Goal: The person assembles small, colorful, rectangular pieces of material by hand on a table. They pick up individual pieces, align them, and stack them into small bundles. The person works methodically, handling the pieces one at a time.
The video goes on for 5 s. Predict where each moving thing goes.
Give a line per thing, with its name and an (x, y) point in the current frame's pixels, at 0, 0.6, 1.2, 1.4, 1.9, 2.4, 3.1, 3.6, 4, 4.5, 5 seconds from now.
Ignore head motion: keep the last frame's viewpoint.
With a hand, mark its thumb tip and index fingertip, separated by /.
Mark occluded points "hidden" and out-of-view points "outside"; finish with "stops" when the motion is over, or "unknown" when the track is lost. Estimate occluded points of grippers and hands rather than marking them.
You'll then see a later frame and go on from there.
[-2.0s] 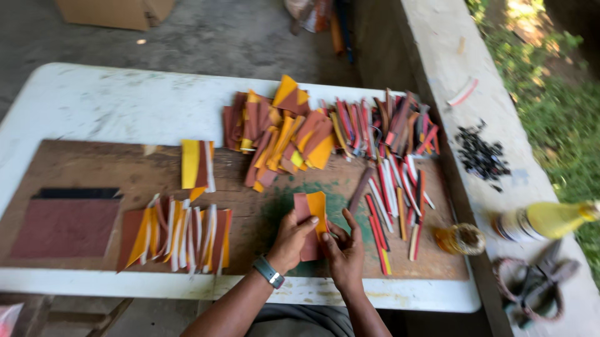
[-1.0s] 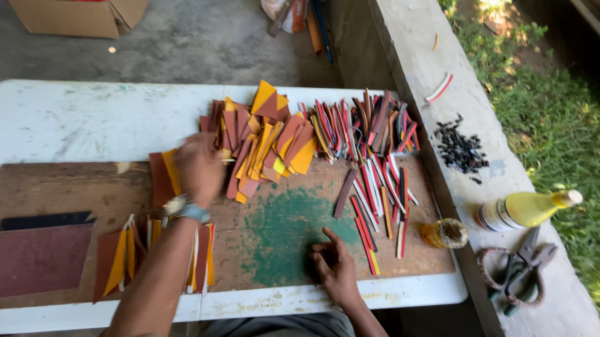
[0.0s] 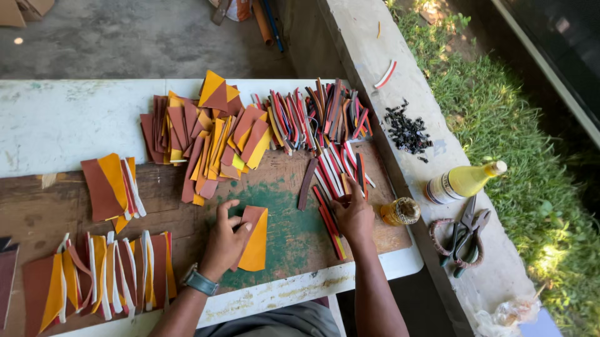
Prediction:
red and white strip: hidden hidden (309, 187) (308, 188) (276, 232) (268, 238) stops
left hand: (249, 224)/(237, 200) (240, 225)/(241, 211) (245, 229)/(244, 217) (247, 235)/(246, 222) (249, 235)/(247, 216) (253, 235)/(249, 217) (255, 237)/(249, 216) (257, 236)/(241, 208) (232, 217)/(230, 207) stops
right hand: (332, 203)/(348, 178) (339, 191)/(353, 171) (326, 194)/(322, 174) (325, 188)/(317, 168) (280, 244)/(295, 200) (271, 247)/(283, 213) (273, 248)/(282, 213) (273, 247)/(285, 211) (280, 239)/(292, 210) stops

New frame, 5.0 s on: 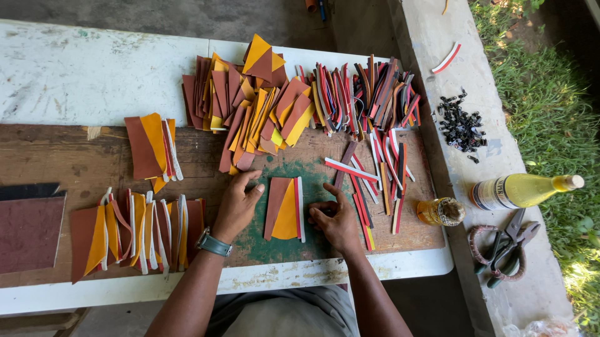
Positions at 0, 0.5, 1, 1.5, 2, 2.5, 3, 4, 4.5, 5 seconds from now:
red and white strip: (299, 209) (299, 209) (305, 220) (261, 197) (266, 197) (304, 212) (306, 227) (305, 212) (305, 214) (333, 195)
left hand: (263, 185)/(259, 171) (265, 188)/(260, 171) (291, 207)/(289, 189) (263, 183)/(261, 179) (269, 188)/(267, 182) (289, 198)/(286, 188) (286, 209)/(283, 184) (267, 190)/(260, 161) (290, 211)/(276, 171) (291, 209)/(291, 182)
right hand: (313, 209)/(327, 185) (306, 185)/(315, 152) (320, 201)/(315, 164) (313, 214)/(314, 190) (307, 224)/(312, 196) (319, 209)/(330, 182) (321, 210)/(302, 197) (327, 208)/(338, 185) (307, 199)/(303, 162) (325, 213)/(336, 191)

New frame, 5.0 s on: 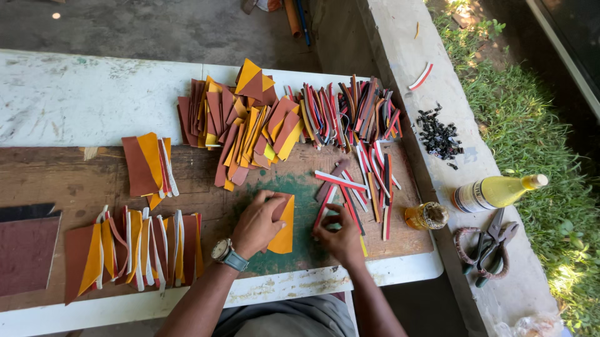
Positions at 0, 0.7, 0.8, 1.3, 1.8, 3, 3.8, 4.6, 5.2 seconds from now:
brown piece with orange triangle: (281, 224) (282, 223) (283, 222) (284, 223) (282, 230) (248, 225) (141, 161) stops
brown piece with yellow band: (288, 137) (288, 137) (288, 137) (288, 137) (288, 137) (288, 137) (288, 137) (286, 173) (280, 220)
red and white strip: (340, 181) (340, 181) (340, 181) (340, 181) (340, 181) (340, 181) (340, 181) (337, 173) (295, 218)
red and white strip: (324, 210) (299, 223) (300, 222) (300, 227) (295, 208) hidden hidden hidden hidden
left hand: (285, 225)/(284, 198) (286, 225)/(279, 199) (286, 226)/(279, 200) (287, 222)/(274, 190) (290, 207)/(284, 202) (246, 200)/(239, 192) (223, 120)/(213, 109) (277, 185)/(266, 156) (276, 235)/(275, 210)
right hand: (318, 227)/(328, 206) (301, 242)/(314, 213) (303, 244)/(314, 216) (304, 234)/(315, 207) (290, 222)/(307, 193) (268, 230)/(279, 196) (313, 237)/(321, 212) (347, 178)/(353, 158) (297, 224)/(309, 203)

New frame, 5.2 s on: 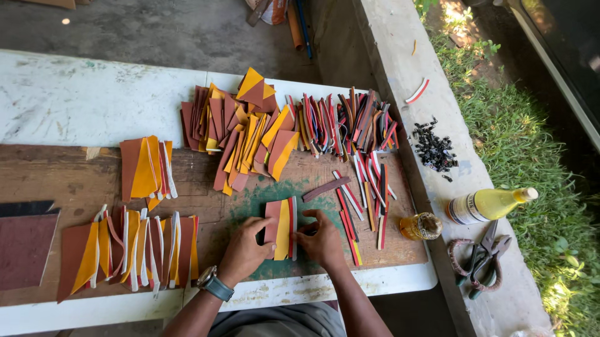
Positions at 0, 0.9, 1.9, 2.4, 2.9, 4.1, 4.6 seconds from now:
brown piece with yellow band: (278, 229) (275, 230) (272, 232) (283, 233) (279, 237) (293, 246) (145, 181)
red and white strip: (292, 227) (292, 229) (300, 243) (297, 240) (293, 251) (305, 247) (173, 175)
left hand: (273, 245)/(273, 219) (269, 250)/(273, 220) (262, 251)/(252, 227) (269, 252)/(266, 230) (275, 250)/(276, 220) (293, 241)/(303, 228) (149, 168)/(147, 161)
right hand: (295, 234)/(307, 213) (291, 238)/(298, 184) (305, 245)/(316, 196) (301, 244)/(317, 199) (302, 247)/(295, 211) (304, 250)/(308, 218) (289, 250)/(297, 220)

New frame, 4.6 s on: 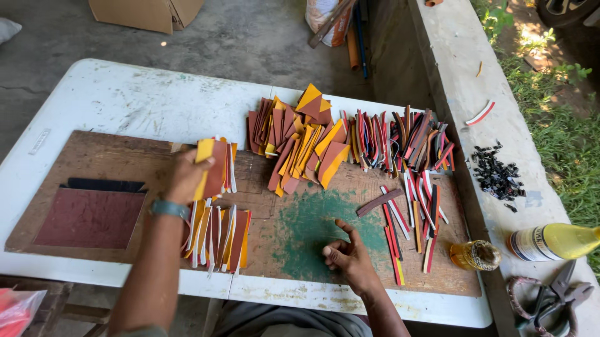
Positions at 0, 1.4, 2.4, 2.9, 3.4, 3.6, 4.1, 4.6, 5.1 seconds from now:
brown piece with yellow band: (210, 168) (199, 163) stops
tapered brown and orange piece: (333, 163) (308, 236) stops
dark brown strip: (379, 202) (361, 210) (332, 236) (332, 231) (330, 231) (331, 229) (339, 223) (380, 162) (380, 162)
red and white strip: (396, 212) (396, 212) (396, 212) (396, 212) (396, 212) (396, 212) (396, 212) (398, 187) (329, 238)
left hand: (213, 160)/(212, 154) (312, 217)/(309, 209) (309, 230)/(311, 208) (308, 230)/(309, 208) (307, 229)/(309, 208) (308, 226)/(309, 209) (309, 224)/(311, 211) (308, 227)/(309, 212) (310, 232)/(312, 209)
right hand: (325, 250)/(337, 223) (376, 185)/(377, 167) (334, 232)/(349, 208) (335, 226)/(347, 202) (333, 228)/(345, 203) (334, 227)/(345, 204) (342, 219)/(350, 196) (399, 199)/(411, 172) (332, 237)/(346, 217)

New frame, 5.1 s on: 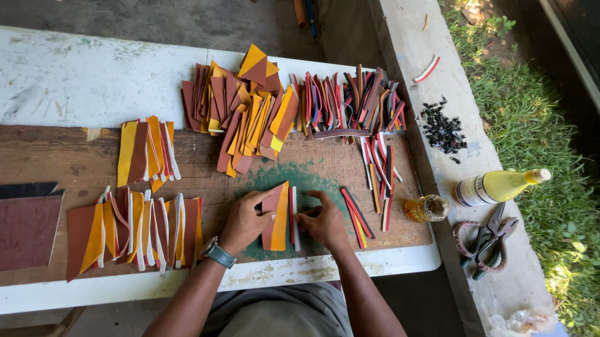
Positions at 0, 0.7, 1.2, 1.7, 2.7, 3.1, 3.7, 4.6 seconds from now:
tapered brown and orange piece: (275, 218) (274, 219) (276, 215) (269, 202) (279, 221) (276, 227) (277, 227) (282, 224)
left hand: (274, 215)/(274, 191) (272, 205)/(269, 187) (273, 203)/(264, 180) (260, 189)/(254, 185) (277, 220)/(280, 193) (276, 228)/(278, 192) (276, 231)/(278, 194) (278, 210)/(284, 201)
right hand: (298, 217)/(310, 195) (303, 216)/(312, 184) (303, 228)/(290, 199) (311, 214)/(310, 189) (304, 212)/(315, 187) (303, 222)/(311, 198) (300, 230)/(306, 203) (310, 217)/(310, 196)

